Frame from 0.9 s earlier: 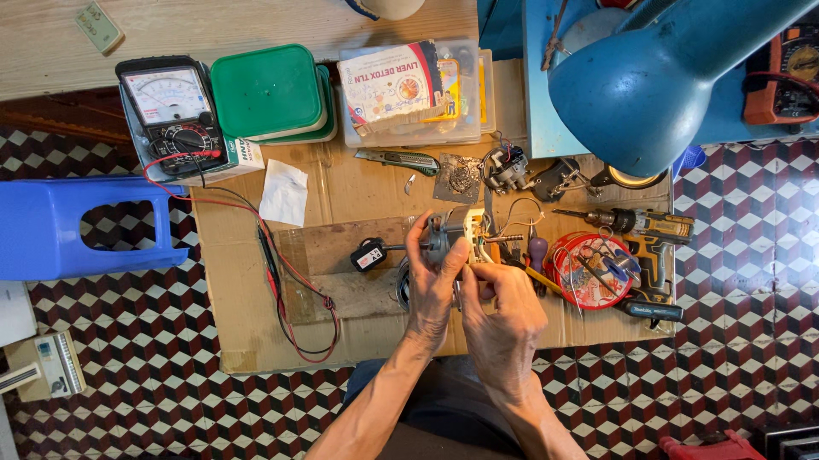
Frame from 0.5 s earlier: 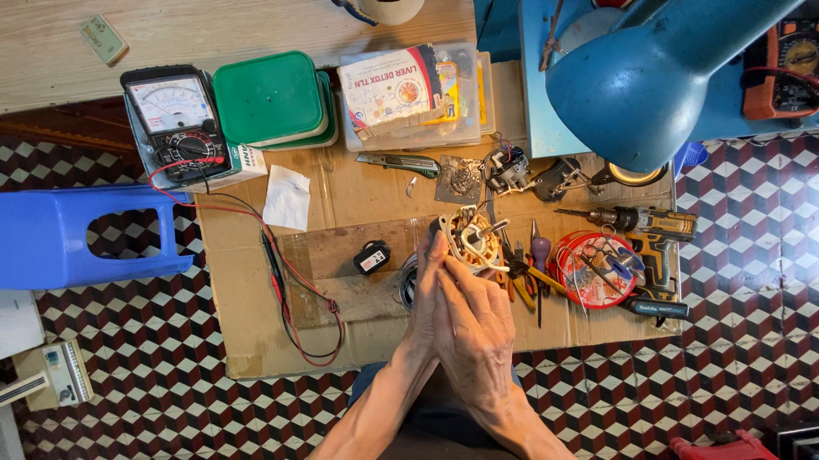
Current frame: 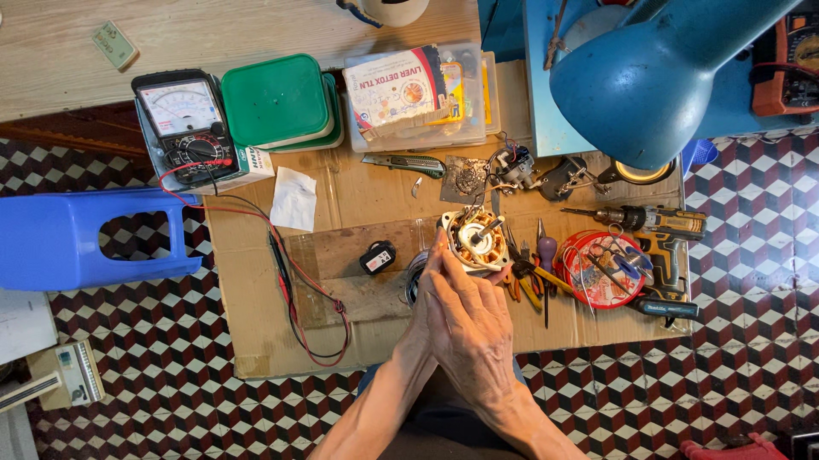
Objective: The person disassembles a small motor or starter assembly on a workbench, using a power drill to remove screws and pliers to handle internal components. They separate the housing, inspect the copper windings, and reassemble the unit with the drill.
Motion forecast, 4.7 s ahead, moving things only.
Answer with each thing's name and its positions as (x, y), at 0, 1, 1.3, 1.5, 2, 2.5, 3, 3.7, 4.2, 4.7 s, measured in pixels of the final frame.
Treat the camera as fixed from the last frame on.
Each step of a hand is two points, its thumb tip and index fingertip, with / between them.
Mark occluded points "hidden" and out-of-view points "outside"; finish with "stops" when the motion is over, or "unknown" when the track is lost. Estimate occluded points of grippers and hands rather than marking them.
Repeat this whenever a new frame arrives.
small motor with copper windings: (476, 241) (468, 260) (464, 256) (443, 244) (433, 300) (445, 291) (444, 293) (471, 268) (479, 243) (503, 259)
blue desk lamp: (658, 74) (658, 74) (658, 74) (658, 74) (658, 74) (658, 74) (658, 74) (658, 74) (658, 74) (655, 22)
left hand: (430, 237)/(474, 233) (430, 232)/(476, 235) (435, 220)/(486, 241) (414, 204)/(461, 228) (408, 267)/(432, 285) (418, 258)/(427, 274) (388, 282)/(395, 259) (473, 303)/(445, 233) (465, 281)/(435, 213) (723, 84)/outside
right hand: (434, 303)/(439, 271) (509, 259)/(490, 241) (501, 256)/(481, 244) (479, 250)/(460, 234) (458, 305)/(446, 292) (468, 297)/(458, 280) (461, 305)/(466, 285) (493, 274)/(494, 251) (511, 247)/(507, 227) (645, 54)/(649, 22)

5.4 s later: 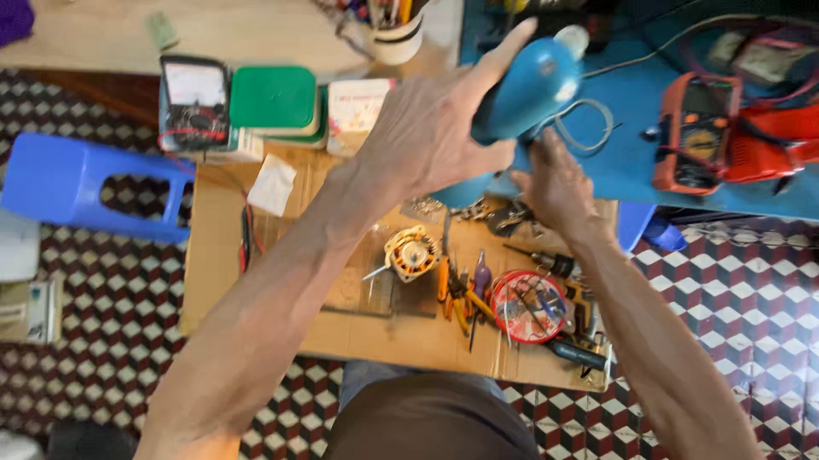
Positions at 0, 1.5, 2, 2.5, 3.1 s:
blue desk lamp: (514, 109) (473, 150) stops
left hand: (498, 146)/(520, 25) (431, 243)/(433, 232) (428, 238)/(431, 235) (434, 239)/(436, 233) (423, 229)/(427, 229)
right hand: (513, 178)/(534, 144) (449, 240)/(447, 233) (471, 225)/(452, 230) (439, 236)/(443, 216) (442, 249)/(446, 238)

